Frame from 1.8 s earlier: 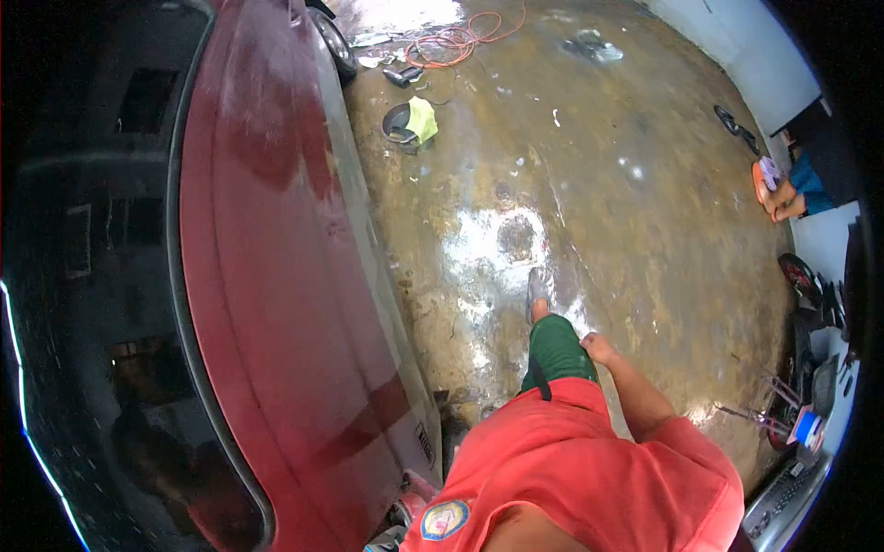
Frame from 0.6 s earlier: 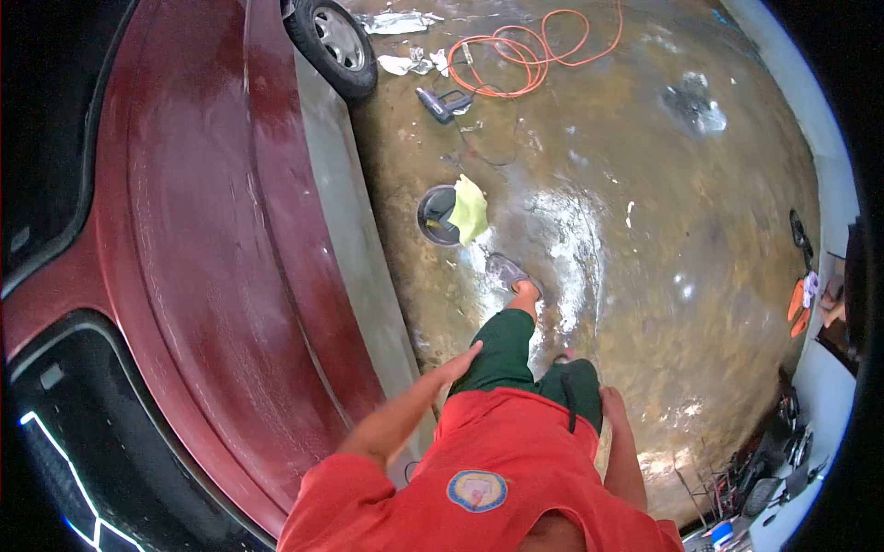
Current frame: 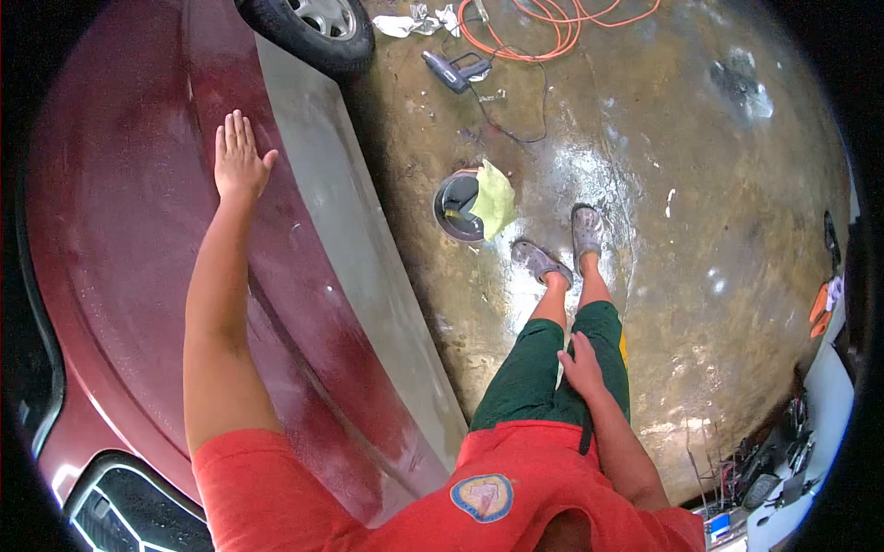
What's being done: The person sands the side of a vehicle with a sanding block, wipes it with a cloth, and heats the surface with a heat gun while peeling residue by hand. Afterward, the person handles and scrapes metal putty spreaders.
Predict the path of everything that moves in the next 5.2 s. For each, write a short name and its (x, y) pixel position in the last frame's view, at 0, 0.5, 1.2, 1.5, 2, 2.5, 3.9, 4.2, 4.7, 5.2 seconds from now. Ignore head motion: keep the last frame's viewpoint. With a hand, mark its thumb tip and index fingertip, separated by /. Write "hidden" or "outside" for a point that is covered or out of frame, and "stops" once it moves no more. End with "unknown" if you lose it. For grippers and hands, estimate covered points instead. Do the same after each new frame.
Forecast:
yellow sanding block with black sandpaper: (463, 195) (463, 195) (463, 195) (463, 195) (454, 210) (445, 210) (445, 165) (401, 149) (300, 121) (263, 127)
left hand: (272, 149)/(245, 117) (313, 241)/(292, 201) (457, 305)/(436, 284) (515, 296)/(504, 292) (445, 233)/(440, 241) (454, 209)/(441, 214) (436, 241)/(434, 243) (447, 237)/(453, 246) stops
right hand: (560, 354)/(573, 335) (569, 331)/(581, 313) (582, 303)/(588, 282) (539, 247)/(543, 237) (452, 206)/(450, 203) (447, 206)/(446, 205) (452, 162)/(440, 165) (591, 83)/(579, 76) (313, 118)/(275, 116) (246, 153)/(229, 124)

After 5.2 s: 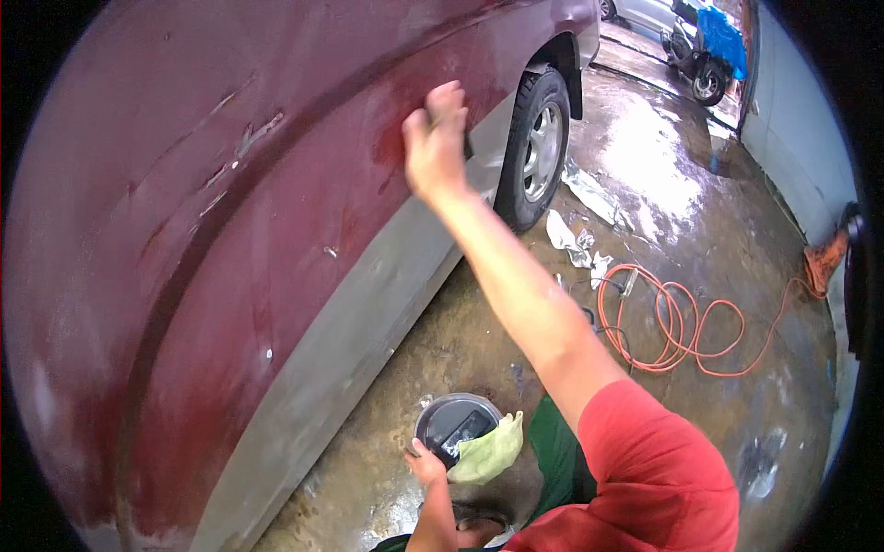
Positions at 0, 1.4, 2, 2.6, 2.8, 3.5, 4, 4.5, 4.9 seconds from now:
yellow sanding block with black sandpaper: (449, 135) (403, 129) (435, 108) (443, 147) (442, 153) (450, 178) (458, 173) (423, 238) (437, 236)
right hand: (406, 128)/(435, 91) (353, 122)/(394, 75) (374, 101)/(417, 57) (390, 158)/(426, 108) (405, 178)/(429, 130) (417, 197)/(444, 156) (429, 172)/(462, 145) (396, 241)/(423, 194) (414, 232)/(442, 193)

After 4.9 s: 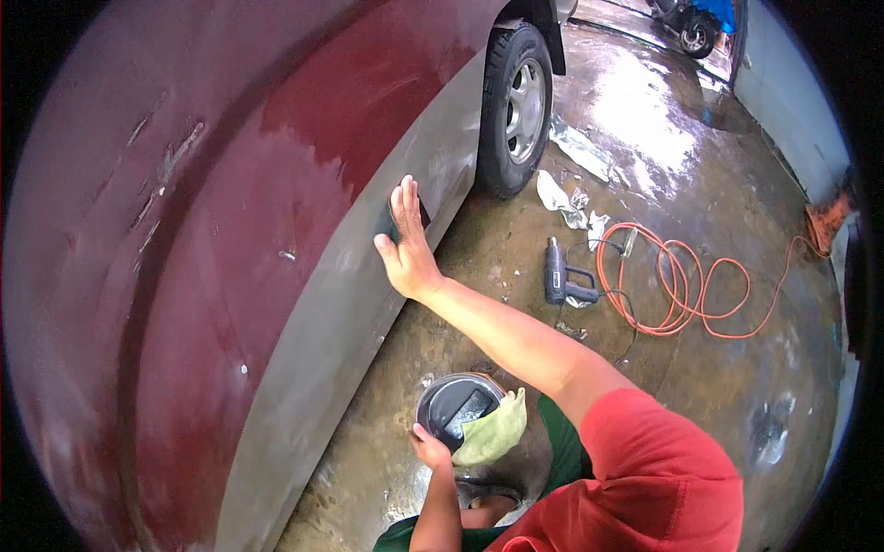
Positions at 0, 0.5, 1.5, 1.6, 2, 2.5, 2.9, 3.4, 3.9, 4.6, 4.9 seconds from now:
yellow sanding block with black sandpaper: (409, 217) (403, 129) (354, 108) (383, 64) (403, 50) (352, 121) (407, 114) (393, 188) (417, 195) (463, 299) (442, 384)
left hand: (415, 423)/(410, 429) (416, 423)/(410, 428) (415, 423)/(409, 428) (415, 424)/(409, 430) (415, 423)/(409, 430) (415, 424)/(408, 431) (416, 424)/(409, 430) (415, 423)/(409, 430) (415, 423)/(409, 430) (429, 425)/(404, 428) (502, 443)/(472, 436)
right hand: (381, 217)/(406, 170) (361, 164)/(382, 102) (317, 149)/(311, 82) (343, 116)/(336, 58) (352, 83)/(354, 31) (325, 161)/(312, 96) (368, 160)/(372, 98) (362, 208)/(372, 146) (386, 220)/(402, 167) (459, 285)/(457, 265) (447, 373)/(446, 359)

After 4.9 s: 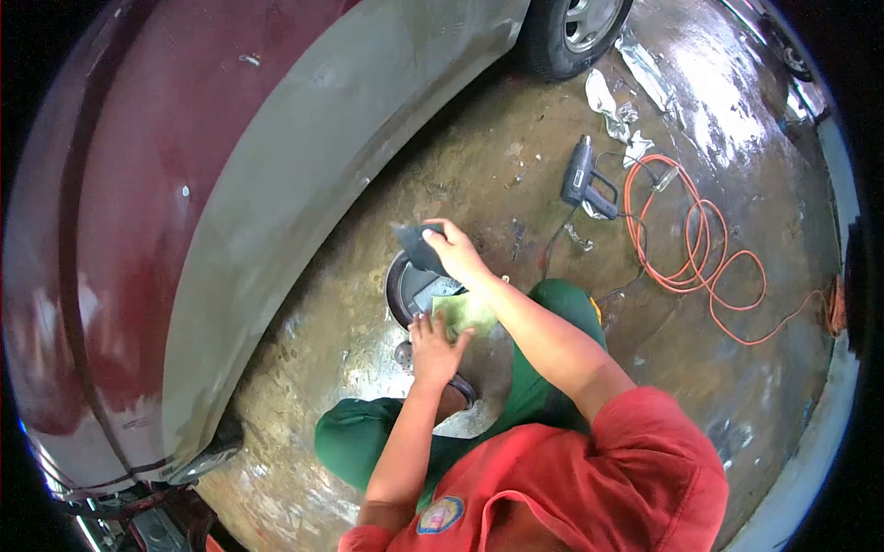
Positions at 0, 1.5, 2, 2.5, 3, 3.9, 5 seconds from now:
light green cloth: (467, 315) (506, 138) (459, 19) (385, 11) outside outside (462, 271)
yellow sanding block with black sandpaper: (423, 247) (424, 278) stops
left hand: (467, 331)/(438, 313) (377, 291)/(378, 304) (379, 290)/(381, 294) stops
right hand: (427, 233)/(431, 219) (527, 125)/(524, 116) (436, 6)/outside (358, 12)/outside outside outside (477, 280)/(473, 265)

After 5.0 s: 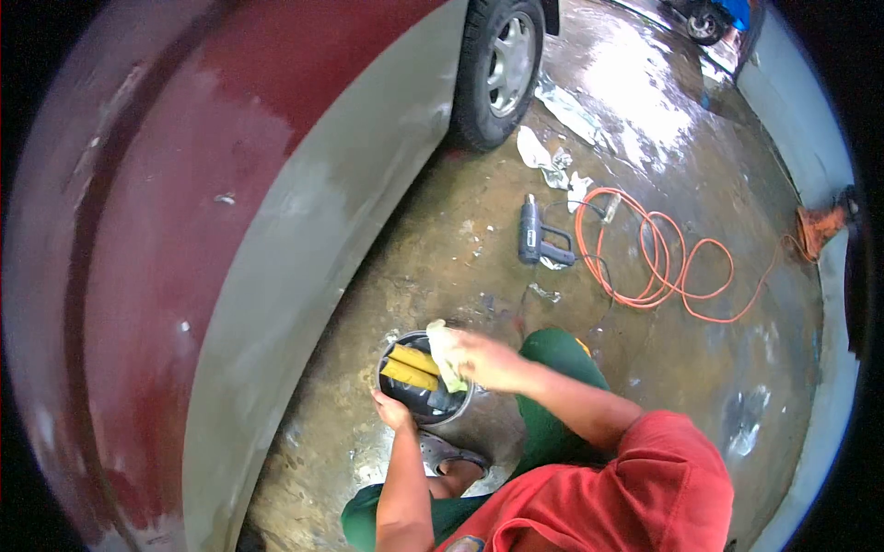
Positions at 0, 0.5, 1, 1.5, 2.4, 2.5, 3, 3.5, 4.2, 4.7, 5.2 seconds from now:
gray heat gun: (532, 233) (532, 233) (530, 227) (570, 109) (520, 141) (519, 144) (508, 182) (514, 169) (551, 155) (573, 145) (577, 142)
left hand: (371, 389)/(375, 391) (373, 392)/(377, 394) (372, 392)/(375, 393) (373, 391)/(372, 398) (371, 390)/(376, 394) (371, 390)/(376, 394) (371, 391)/(378, 394) (362, 381)/(345, 380) (132, 191)/(81, 154) (89, 178)/(77, 167) (91, 151)/(84, 150)
right hand: (462, 361)/(455, 348) (550, 263)/(551, 243) (540, 262)/(539, 240) (567, 179)/(567, 167) (523, 223)/(520, 209) (522, 226)/(519, 210) (525, 251)/(542, 212) (542, 262)/(533, 225) (568, 254)/(558, 223) (586, 248)/(574, 216) (589, 240)/(578, 209)

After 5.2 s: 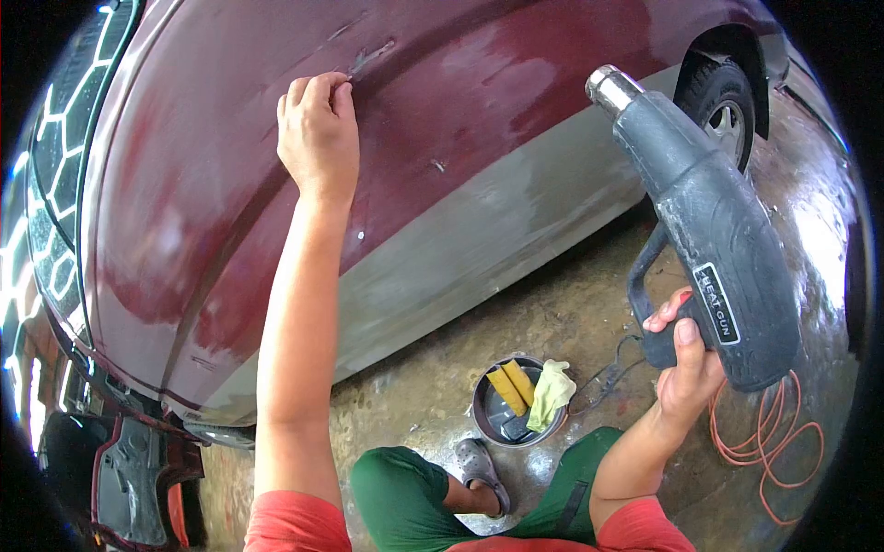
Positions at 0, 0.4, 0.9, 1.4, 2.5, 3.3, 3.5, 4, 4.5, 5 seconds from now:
gray heat gun: (714, 235) (716, 238) (715, 237) (706, 238) (544, 234) (398, 277) (384, 292) (335, 304) (322, 307) (321, 309)
left hand: (347, 84)/(340, 80) (346, 86)/(338, 85) (343, 84)/(336, 85) (342, 88)/(335, 88) (527, 381)/(501, 288) (430, 360)/(429, 335) (419, 368)/(418, 337) (383, 371)/(391, 355) (375, 373)/(370, 336) (381, 370)/(370, 343)
right hand: (684, 320)/(689, 291) (685, 321)/(694, 291) (690, 320)/(697, 295) (682, 324)/(686, 299) (528, 347)/(532, 323) (382, 61)/(378, 52) (358, 58)/(357, 51) stops

